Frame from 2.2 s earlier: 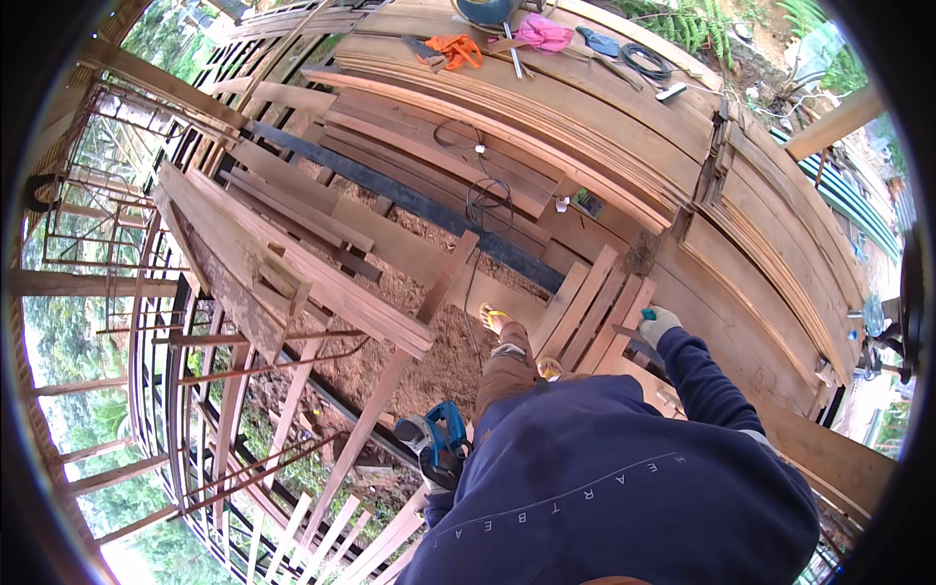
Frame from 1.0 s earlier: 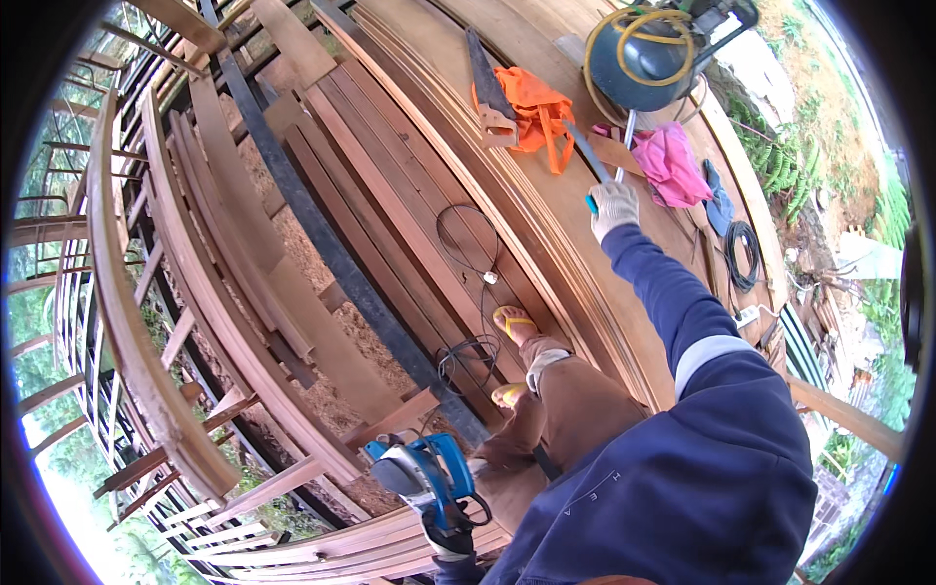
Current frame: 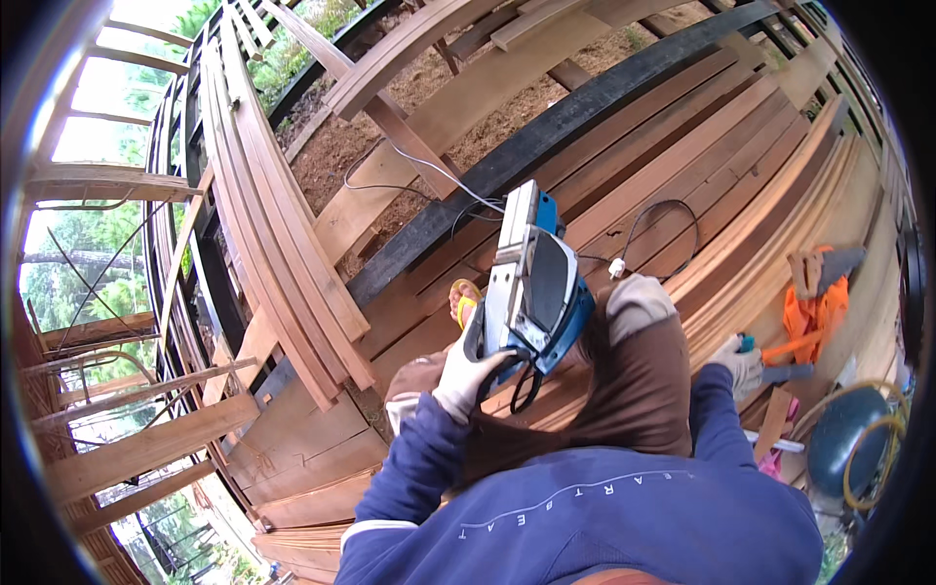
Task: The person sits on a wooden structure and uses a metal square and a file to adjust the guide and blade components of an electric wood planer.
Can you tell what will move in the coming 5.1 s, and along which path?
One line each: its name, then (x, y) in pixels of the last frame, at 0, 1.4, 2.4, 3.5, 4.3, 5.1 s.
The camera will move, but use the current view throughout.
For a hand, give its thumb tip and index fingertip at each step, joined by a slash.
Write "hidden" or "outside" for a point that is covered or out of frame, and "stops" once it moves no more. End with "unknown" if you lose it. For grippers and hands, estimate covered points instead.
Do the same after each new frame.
blue electric wood planer: (532, 287) (551, 426) (527, 431) (567, 471) (578, 459) (561, 467)
metal square with teal handle: (763, 360) (757, 368) (757, 368) (757, 368) (757, 364) (837, 383)
left hand: (513, 359)/(489, 313) (505, 456)/(499, 411) (511, 460)/(506, 430) (563, 523)/(575, 502) (562, 515)/(569, 491) (575, 524)/(585, 500)
right hand: (738, 338)/(758, 355) (600, 416)/(603, 362) (611, 430)/(614, 369) (648, 500)/(674, 411) (744, 369)/(758, 360) (859, 409)/(873, 374)

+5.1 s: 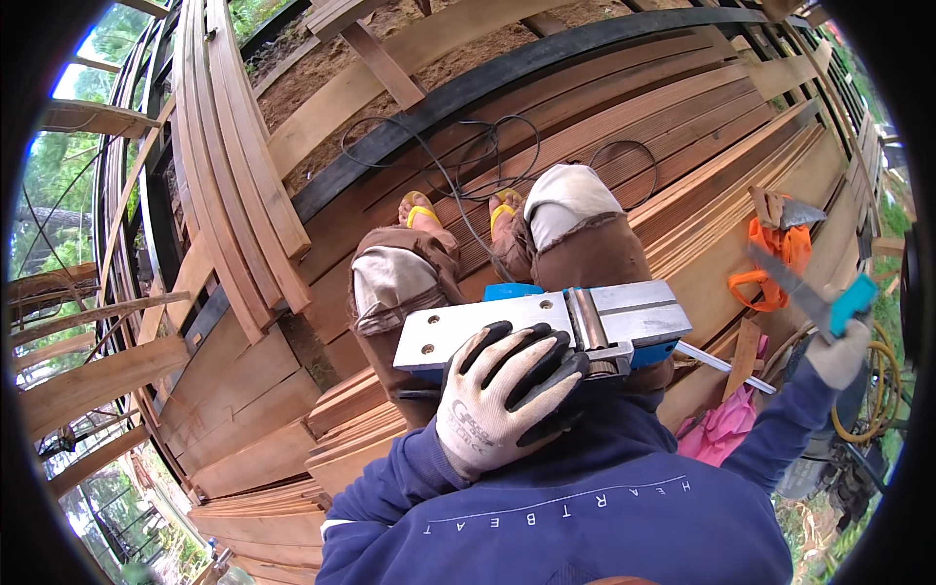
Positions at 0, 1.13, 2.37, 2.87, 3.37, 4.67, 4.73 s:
blue electric wood planer: (541, 333) (541, 351) (546, 349) stops
metal square with teal handle: (816, 297) (521, 288) (506, 287) (518, 284) stops
left hand: (562, 422)/(579, 374) (561, 429)/(588, 392) (427, 310)/(437, 273) (453, 298)/(467, 265) (462, 301)/(472, 266) (453, 303)/(459, 260) (447, 296)/(451, 250)
right hand: (846, 314)/(853, 286) (604, 226)/(576, 197) (586, 243)/(547, 198) (591, 240)/(563, 192) (592, 244)/(566, 191) (594, 245)/(552, 191) (592, 244)/(551, 191)

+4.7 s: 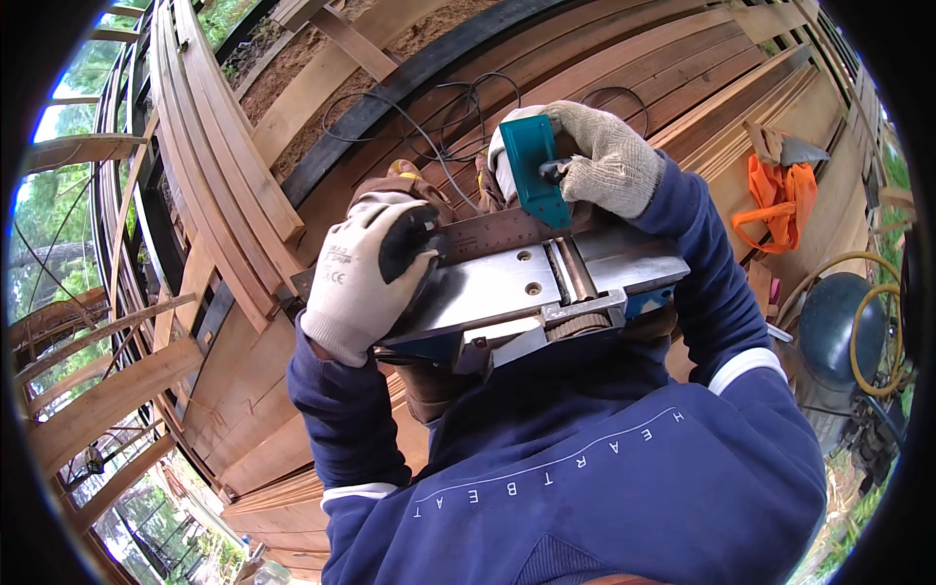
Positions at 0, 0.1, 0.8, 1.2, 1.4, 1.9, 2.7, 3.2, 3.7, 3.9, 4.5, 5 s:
left hand: (425, 256)/(426, 212) (416, 250)/(414, 203) (546, 394)/(577, 327) (545, 393)/(579, 325) (545, 393)/(579, 325) (545, 392)/(579, 325) (545, 392)/(575, 325) stops

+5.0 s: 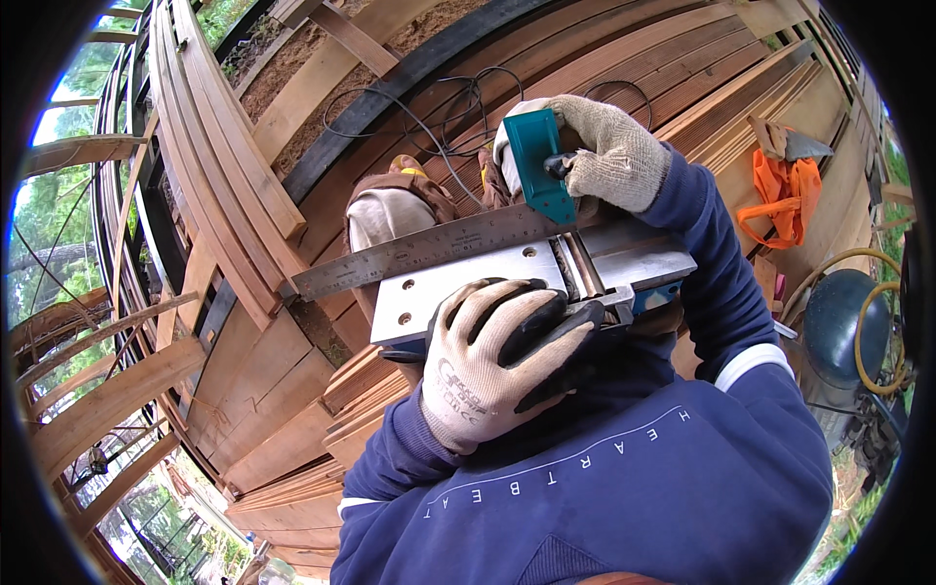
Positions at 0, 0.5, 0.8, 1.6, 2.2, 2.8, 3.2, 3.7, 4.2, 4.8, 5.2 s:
metal square with teal handle: (487, 231) (492, 239) (493, 275) (494, 284) (495, 282) (498, 279) stops
left hand: (552, 389)/(584, 330) (562, 376)/(587, 346) (559, 372)/(586, 370) (558, 380)/(581, 372) (559, 378)/(579, 371) (558, 378)/(578, 368) (559, 378)/(580, 369) (561, 379)/(578, 370) (569, 372)/(564, 332) (565, 377)/(566, 325) unknown
right hand: (570, 173)/(520, 124) (602, 187)/(556, 116) (608, 217)/(554, 133) (601, 224)/(544, 154) (605, 230)/(546, 146) (609, 228)/(548, 139) (607, 232)/(549, 140) (608, 231)/(549, 145) (606, 230)/(548, 146) (606, 221)/(550, 156) (604, 220)/(551, 159)

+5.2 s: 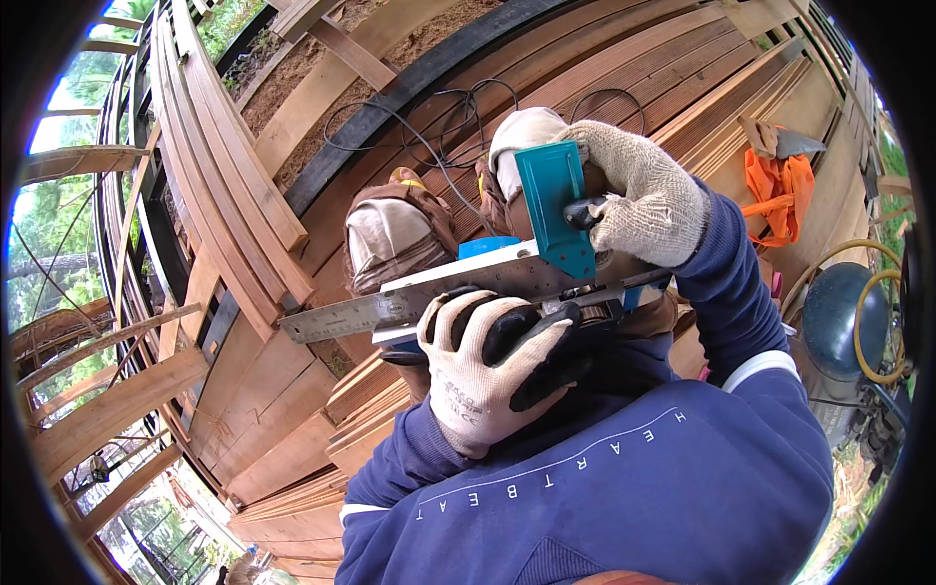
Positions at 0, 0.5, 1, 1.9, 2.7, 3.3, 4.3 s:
blue electric wood planer: (518, 297) (518, 297) (544, 284) (548, 279) (612, 240) (651, 232) (646, 210)
metal square with teal handle: (497, 278) (497, 279) (595, 90) (660, 197) (681, 205) (717, 267) (717, 267)
right hand: (591, 220)/(539, 164) (588, 221)/(539, 168) (692, 142)/(684, 99) (719, 271)/(727, 262) (665, 253)/(679, 226) (670, 402)/(686, 400) (733, 240)/(720, 215)

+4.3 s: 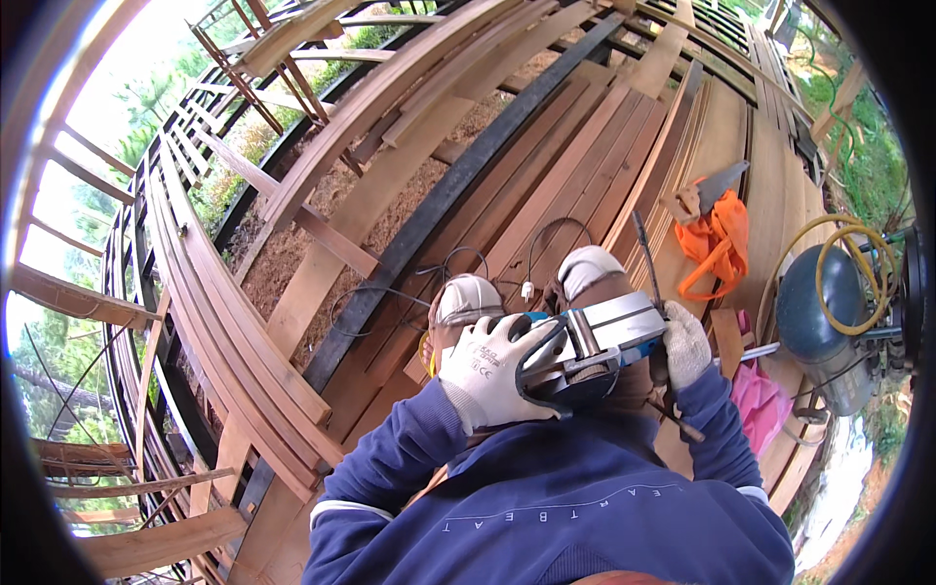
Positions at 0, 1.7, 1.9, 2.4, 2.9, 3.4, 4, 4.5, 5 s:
blue electric wood planer: (578, 348) (562, 332) (563, 332) (564, 328) (564, 328) (561, 328) (561, 330) (555, 322) (561, 328)
T-handle socket wrench: (660, 314) (740, 292) (735, 285) (721, 266) (705, 264) (684, 245) (683, 251) (681, 252) (708, 238)
left hand: (549, 417)/(550, 325) (563, 406)/(593, 381) (568, 404)/(599, 379) (581, 394)/(609, 374) (586, 393)/(614, 374) (583, 396)/(613, 373) (585, 398)/(615, 373) (584, 381)/(607, 356) (590, 386)/(613, 371)
right hand: (667, 326)/(651, 312) (787, 322)/(778, 300) (799, 307)/(793, 273) (805, 239)/(783, 190) (789, 216)/(761, 164) (745, 142)/(740, 112) (744, 151)/(749, 124) (739, 146)/(743, 116) (789, 169)/(791, 129)

